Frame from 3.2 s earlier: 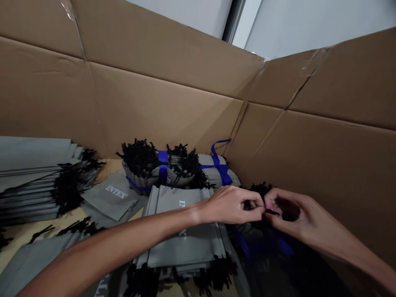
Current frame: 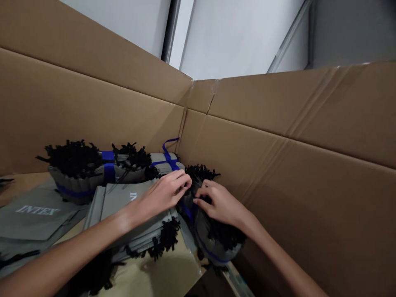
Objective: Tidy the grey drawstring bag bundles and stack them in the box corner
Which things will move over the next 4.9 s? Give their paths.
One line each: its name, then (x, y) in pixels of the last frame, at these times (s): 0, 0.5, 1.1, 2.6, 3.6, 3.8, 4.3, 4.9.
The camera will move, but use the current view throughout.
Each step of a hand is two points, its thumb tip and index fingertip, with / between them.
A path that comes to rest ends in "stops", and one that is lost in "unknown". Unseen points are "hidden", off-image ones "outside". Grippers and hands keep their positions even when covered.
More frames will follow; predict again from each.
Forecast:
short black drawstring cord: hidden (194, 195) (202, 192) (198, 188) (202, 182) (203, 183) (201, 176) (203, 174)
left hand: (186, 187)/(190, 190) (188, 194)/(196, 196) (199, 191)/(201, 198) (198, 187)/(198, 196) (200, 184)/(200, 194) (200, 183)/(200, 193) (197, 181)/(197, 188) (199, 180)/(200, 187)
right hand: (196, 200)/(196, 202) (195, 200)/(194, 201) (205, 188)/(204, 196) (209, 187)/(200, 181) (209, 181)/(206, 177) (208, 180)/(206, 181) (208, 173)/(204, 177) (211, 166)/(207, 169)

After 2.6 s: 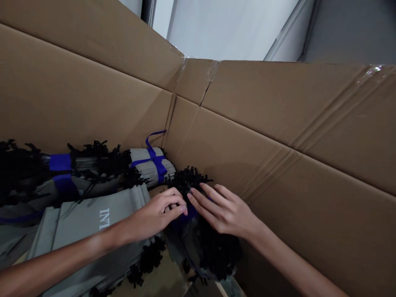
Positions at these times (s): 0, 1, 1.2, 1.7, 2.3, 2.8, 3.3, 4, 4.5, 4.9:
short black drawstring cord: (187, 208) (192, 200) (192, 200) (190, 193) (193, 191) (193, 190) (194, 189) (190, 190) (191, 191) (191, 197)
left hand: (186, 206)/(186, 215) (189, 201)/(188, 211) (190, 201)/(188, 210) (186, 197)/(186, 203) (188, 197)/(189, 203) (190, 194)/(188, 199) (192, 193)/(191, 196) (198, 194)/(193, 198) (197, 194)/(192, 198) (197, 201)/(189, 208)
right hand: (201, 208)/(190, 199) (200, 202)/(196, 194) (198, 198)/(196, 198) (199, 193)/(195, 196) (205, 186)/(199, 189) (203, 188)/(199, 189) (200, 188)/(196, 188) (197, 195)/(190, 191) (199, 199)/(192, 194) (200, 202)/(194, 195)

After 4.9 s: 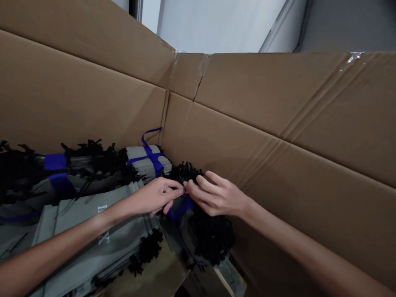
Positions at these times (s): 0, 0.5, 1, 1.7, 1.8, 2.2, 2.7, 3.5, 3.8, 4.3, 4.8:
left hand: (190, 193)/(184, 201) (184, 184)/(179, 193) (180, 182)/(178, 191) (180, 194)/(185, 198) (180, 192)/(185, 197) (182, 191)/(183, 201) (184, 190)/(180, 201) (177, 190)/(181, 196) (175, 189)/(181, 191) (176, 189)/(181, 189) (178, 189)/(180, 188)
right hand: (193, 194)/(187, 188) (185, 189)/(187, 192) (185, 189)/(187, 200) (187, 192)/(185, 202) (186, 191)/(187, 202) (179, 203)/(184, 191) (174, 201)/(182, 193) (178, 195)/(181, 193) (179, 191)/(178, 188) (180, 192)/(178, 192) (179, 192)/(179, 192)

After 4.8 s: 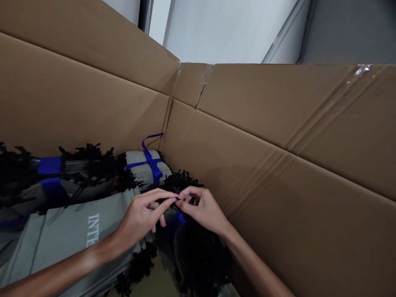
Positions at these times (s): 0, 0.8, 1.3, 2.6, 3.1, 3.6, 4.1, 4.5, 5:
left hand: (175, 200)/(177, 198) (176, 198)/(172, 200) (177, 201)/(178, 204) (172, 206)/(174, 206) (174, 202)/(175, 203) (174, 203)/(176, 206) stops
right hand: (176, 203)/(176, 203) (176, 207)/(177, 205) (176, 205)/(177, 203) (180, 206)/(177, 204) (180, 205)/(178, 205) (180, 207)/(179, 208) (179, 204)/(177, 202) (181, 207)/(176, 206) (181, 210)/(180, 211)

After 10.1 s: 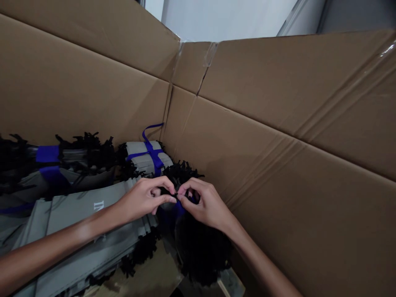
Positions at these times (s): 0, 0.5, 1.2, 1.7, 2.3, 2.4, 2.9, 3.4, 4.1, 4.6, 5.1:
short black drawstring cord: (176, 196) (178, 196) (178, 195) (178, 195) (179, 192) (179, 192) (178, 194) (176, 195) (177, 193) (169, 194) (162, 194)
left hand: (175, 197)/(172, 196) (176, 197)/(172, 196) (175, 197)/(173, 196) (175, 200)/(176, 195) (176, 197)/(179, 191) (176, 196)/(179, 191) (177, 195)/(175, 198) (175, 197)/(174, 202) (175, 196)/(171, 201) (167, 194)/(169, 192) (156, 197)/(163, 193)
right hand: (180, 197)/(178, 197) (182, 196)/(181, 196) (178, 198)/(177, 193) (181, 195)/(181, 198) (183, 191)/(181, 194) (183, 191)/(181, 194) (180, 194)/(184, 196) (178, 194)/(189, 206) (181, 186)/(190, 200) (167, 202)/(168, 197) (165, 198)/(163, 199)

